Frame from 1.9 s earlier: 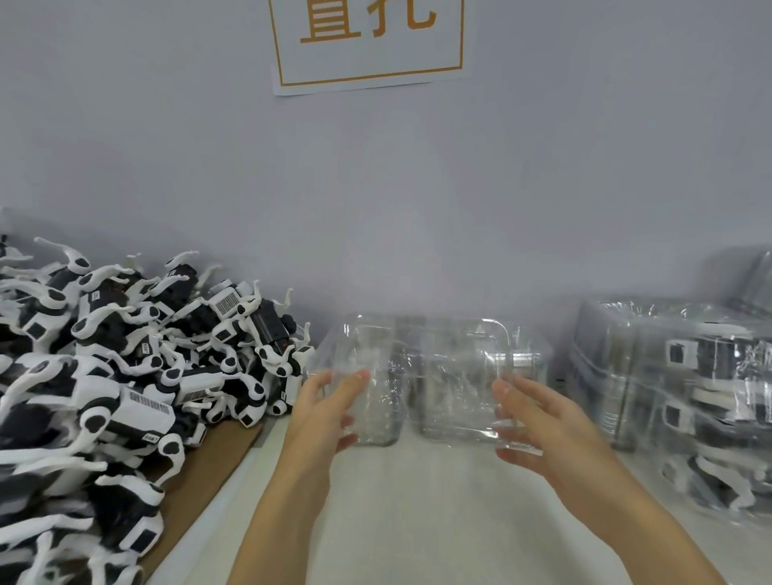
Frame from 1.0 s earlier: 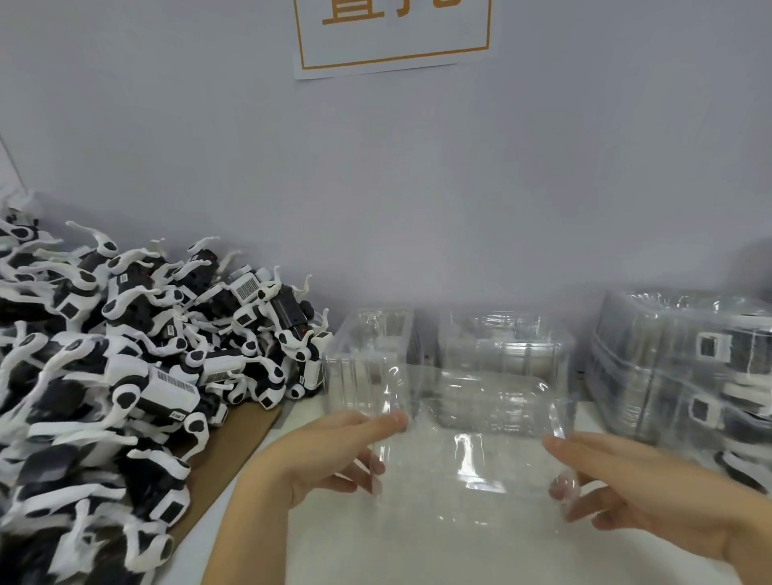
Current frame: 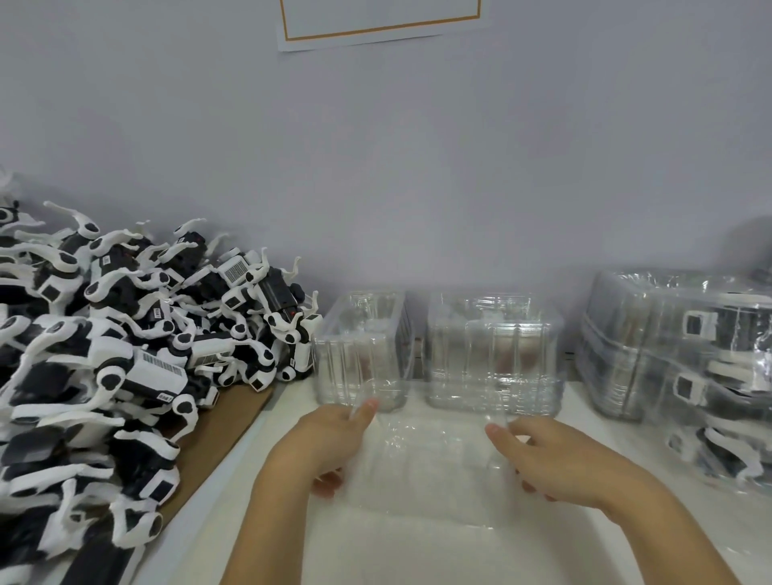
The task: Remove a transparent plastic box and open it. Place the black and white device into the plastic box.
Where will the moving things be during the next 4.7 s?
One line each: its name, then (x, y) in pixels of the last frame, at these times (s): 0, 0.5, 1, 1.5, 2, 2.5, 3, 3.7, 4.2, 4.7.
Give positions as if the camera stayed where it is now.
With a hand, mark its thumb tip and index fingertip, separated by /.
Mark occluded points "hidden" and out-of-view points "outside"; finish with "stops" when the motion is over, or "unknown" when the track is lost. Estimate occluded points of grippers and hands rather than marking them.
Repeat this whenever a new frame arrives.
clear plastic tray: (432, 461) (430, 452) (430, 444) (436, 449) (443, 471) (443, 471) (443, 471) (455, 467) (448, 468) (446, 474)
black and white robot dog toy: (275, 291) (282, 286) (279, 287) (258, 235) (337, 312) (384, 340) (444, 347) (456, 380) (455, 380) (444, 409)
left hand: (370, 392)/(358, 418) (309, 297)/(288, 300) (300, 300)/(277, 312) (283, 249)/(258, 249) (371, 317)/(362, 299) (425, 366)/(423, 335) (437, 379)/(424, 335) (397, 417)/(389, 372) (391, 424)/(401, 390) (391, 405)/(400, 393)
right hand: (487, 415)/(495, 433) (495, 394)/(492, 381) (497, 396)/(490, 385) (495, 407)/(491, 382) (506, 411)/(496, 385) (497, 343)/(479, 334) (457, 355)/(460, 325) (462, 399)/(449, 372) (465, 398)/(448, 372) (454, 425)/(437, 407)

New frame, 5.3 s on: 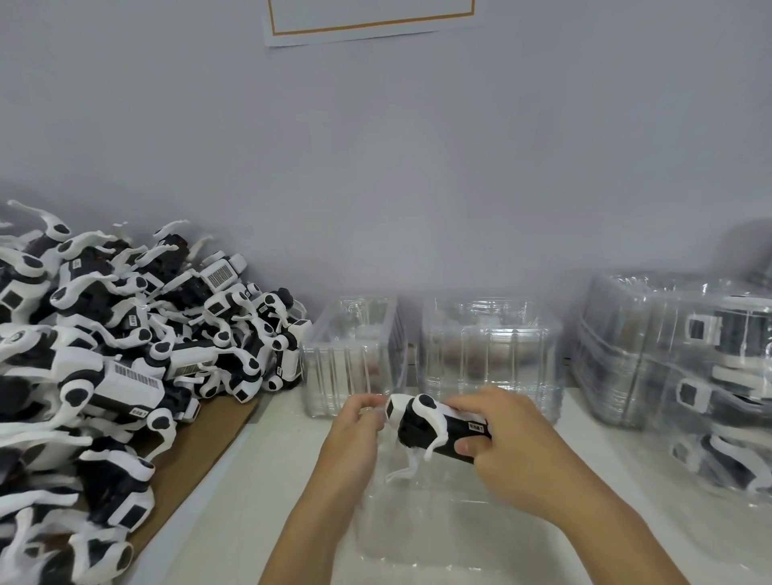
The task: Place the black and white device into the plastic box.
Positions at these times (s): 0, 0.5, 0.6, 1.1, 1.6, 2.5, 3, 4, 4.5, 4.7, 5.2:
black and white robot dog toy: (442, 431) (440, 433) (440, 433) (442, 436) (443, 437) (443, 439) (444, 440) (443, 447) stops
left hand: (383, 418)/(398, 403) (382, 415)/(393, 399) (382, 413)/(393, 396) (395, 402)/(405, 411) (390, 402)/(402, 414) (392, 405)/(402, 402) (395, 406)/(402, 399) (394, 431)/(404, 403) (394, 439)/(401, 402) (396, 438)/(401, 402) (401, 415)/(401, 394)
right hand: (462, 441)/(437, 430) (465, 435)/(445, 431) (466, 444)/(449, 443) (454, 447)/(423, 421) (455, 448)/(423, 419) (460, 454)/(427, 421) (457, 453)/(423, 422) (457, 457)/(434, 426) (451, 449)/(436, 413) (428, 421)/(432, 411) (399, 442)/(400, 428)

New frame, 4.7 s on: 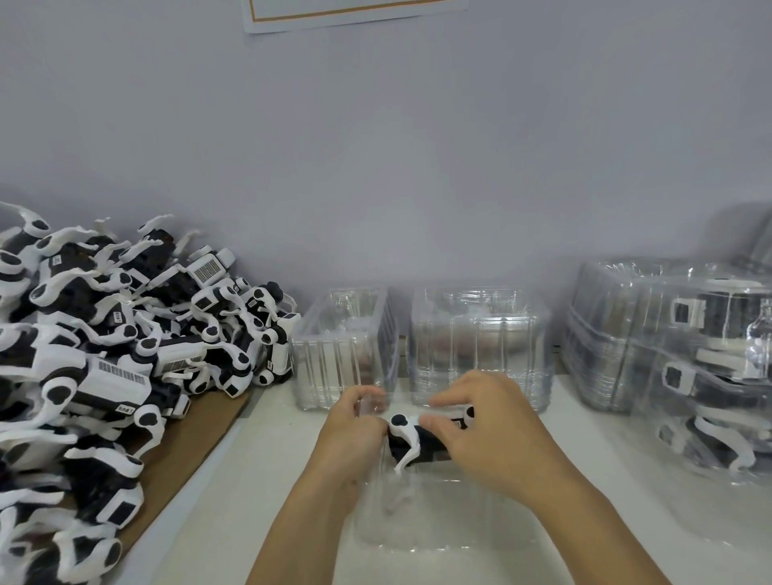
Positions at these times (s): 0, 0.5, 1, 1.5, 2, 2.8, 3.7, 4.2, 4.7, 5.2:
left hand: (386, 428)/(391, 392) (391, 405)/(391, 385) (400, 401)/(389, 384) (406, 398)/(393, 384) (408, 397)/(393, 381) (403, 395)/(393, 384) (391, 395)/(393, 384) (390, 396)/(394, 384) (384, 391)/(393, 382) (413, 395)/(421, 379)
right hand: (418, 410)/(422, 400) (388, 432)/(389, 418) (464, 416)/(471, 399) (474, 412)/(486, 425) (477, 411)/(488, 424) (473, 411)/(480, 410) (425, 420)/(399, 416) (472, 413)/(465, 415) (473, 418)/(470, 422) (449, 430)/(439, 414)

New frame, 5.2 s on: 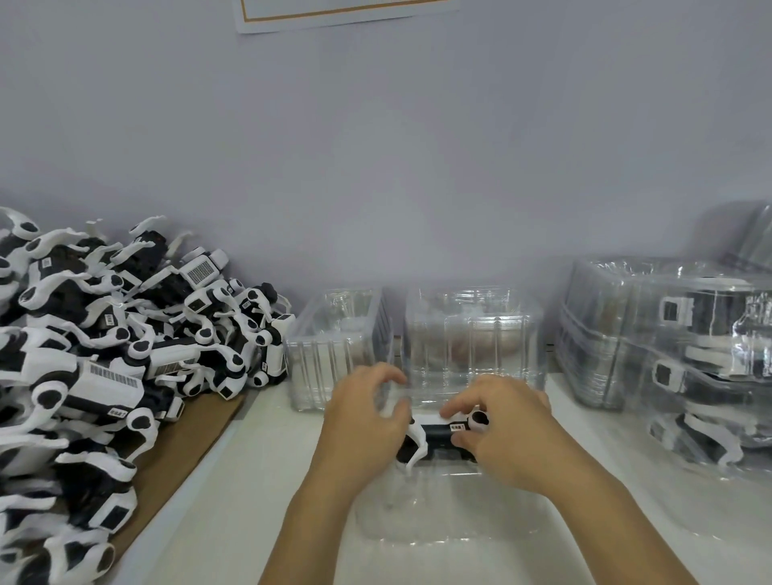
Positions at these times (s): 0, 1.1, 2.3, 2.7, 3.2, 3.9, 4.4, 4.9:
clear plastic tray: (446, 470) (453, 470) (450, 469) (453, 469) (453, 469) (456, 447) (400, 331) (372, 316)
black and white robot dog toy: (443, 438) (450, 440) (448, 436) (450, 437) (448, 435) (451, 419) (407, 319) (385, 314)
left hand: (408, 395)/(415, 379) (410, 389)/(434, 402) (391, 402)/(430, 402) (403, 402)/(434, 413) (437, 415)/(433, 414) (473, 473)/(460, 395) (374, 322)/(404, 317) (334, 313)/(407, 328)
right hand: (444, 429)/(434, 413) (475, 425)/(443, 447) (472, 440)/(408, 450) (478, 429)/(425, 441) (473, 411)/(468, 409) (549, 361)/(513, 342) (470, 340)/(463, 327) (414, 362)/(410, 339)

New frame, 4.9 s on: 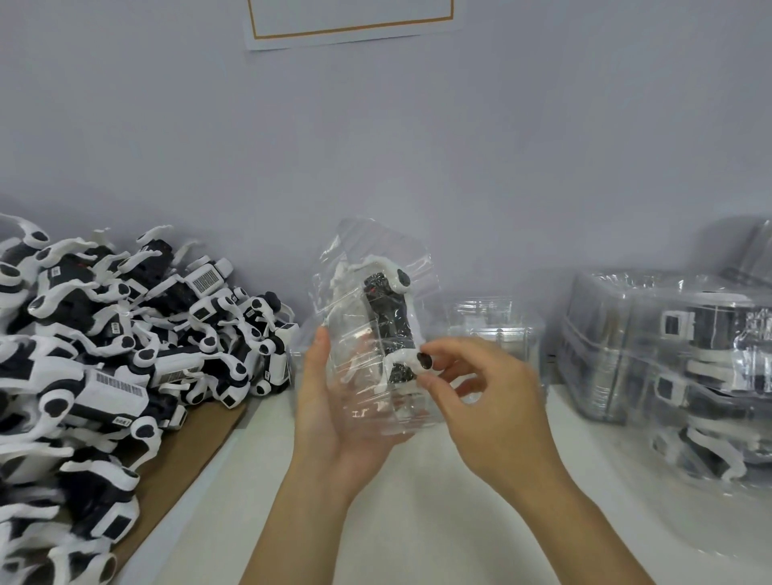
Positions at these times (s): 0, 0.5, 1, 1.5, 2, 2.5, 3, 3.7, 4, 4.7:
clear plastic tray: (376, 328) (387, 328) (401, 332) (446, 358) (447, 358) (466, 395) (489, 481) (516, 493) (725, 487) (725, 487)
black and white robot dog toy: (388, 326) (401, 328) (414, 332) (453, 346) (455, 346) (459, 382) (484, 453) (522, 457) (739, 450) (739, 450)
left hand: (338, 325)/(411, 339) (347, 325)/(411, 334) (365, 321)/(413, 329) (428, 345)/(443, 338) (431, 344)/(450, 341) (451, 380)/(454, 351) (508, 512)/(494, 431) (451, 422)/(430, 444) (459, 436)/(486, 442) (379, 400)/(397, 391)
right hand: (417, 374)/(414, 352) (421, 378)/(424, 357) (432, 387)/(440, 369) (491, 324)/(494, 303) (488, 324)/(493, 305) (564, 348)/(526, 324) (503, 394)/(489, 371) (552, 391)/(536, 368) (463, 385)/(436, 365) (475, 443)/(439, 419)

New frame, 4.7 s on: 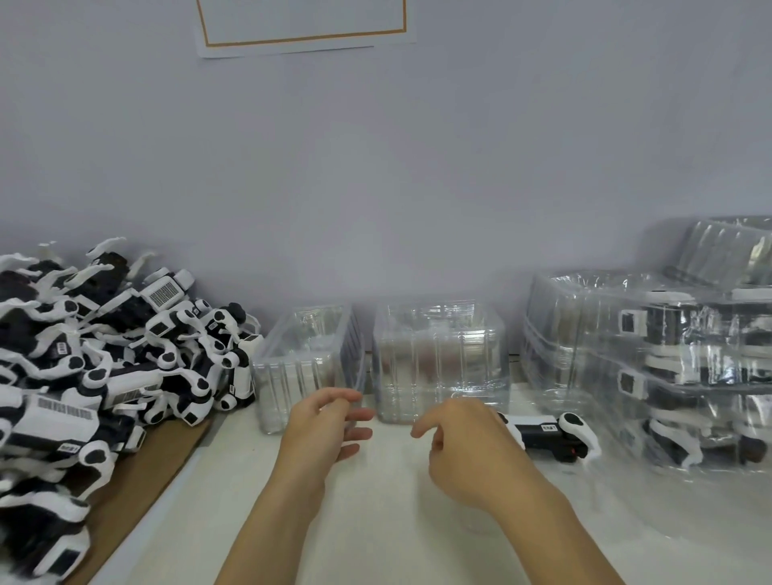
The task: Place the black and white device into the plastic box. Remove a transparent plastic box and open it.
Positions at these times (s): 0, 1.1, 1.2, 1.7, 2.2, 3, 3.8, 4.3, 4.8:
stack of clear plastic boxes: (440, 361) (440, 361) (440, 361) (451, 361) (443, 360) (429, 364) (410, 372) (421, 374) (425, 376)
left hand: (344, 409)/(362, 398) (324, 396)/(337, 381) (326, 388)/(338, 373) (452, 338)/(452, 311) (435, 336)/(439, 332) (373, 356)/(380, 355) (450, 372)/(342, 323) (439, 377)/(359, 328) (439, 372)/(362, 321)
right hand: (439, 446)/(405, 424) (559, 428)/(531, 429) (564, 424)/(527, 418) (515, 394)/(491, 385) (498, 397)/(483, 401) (454, 356)/(474, 348) (440, 369)/(428, 367) (449, 371)/(443, 376) (461, 364)/(450, 366)

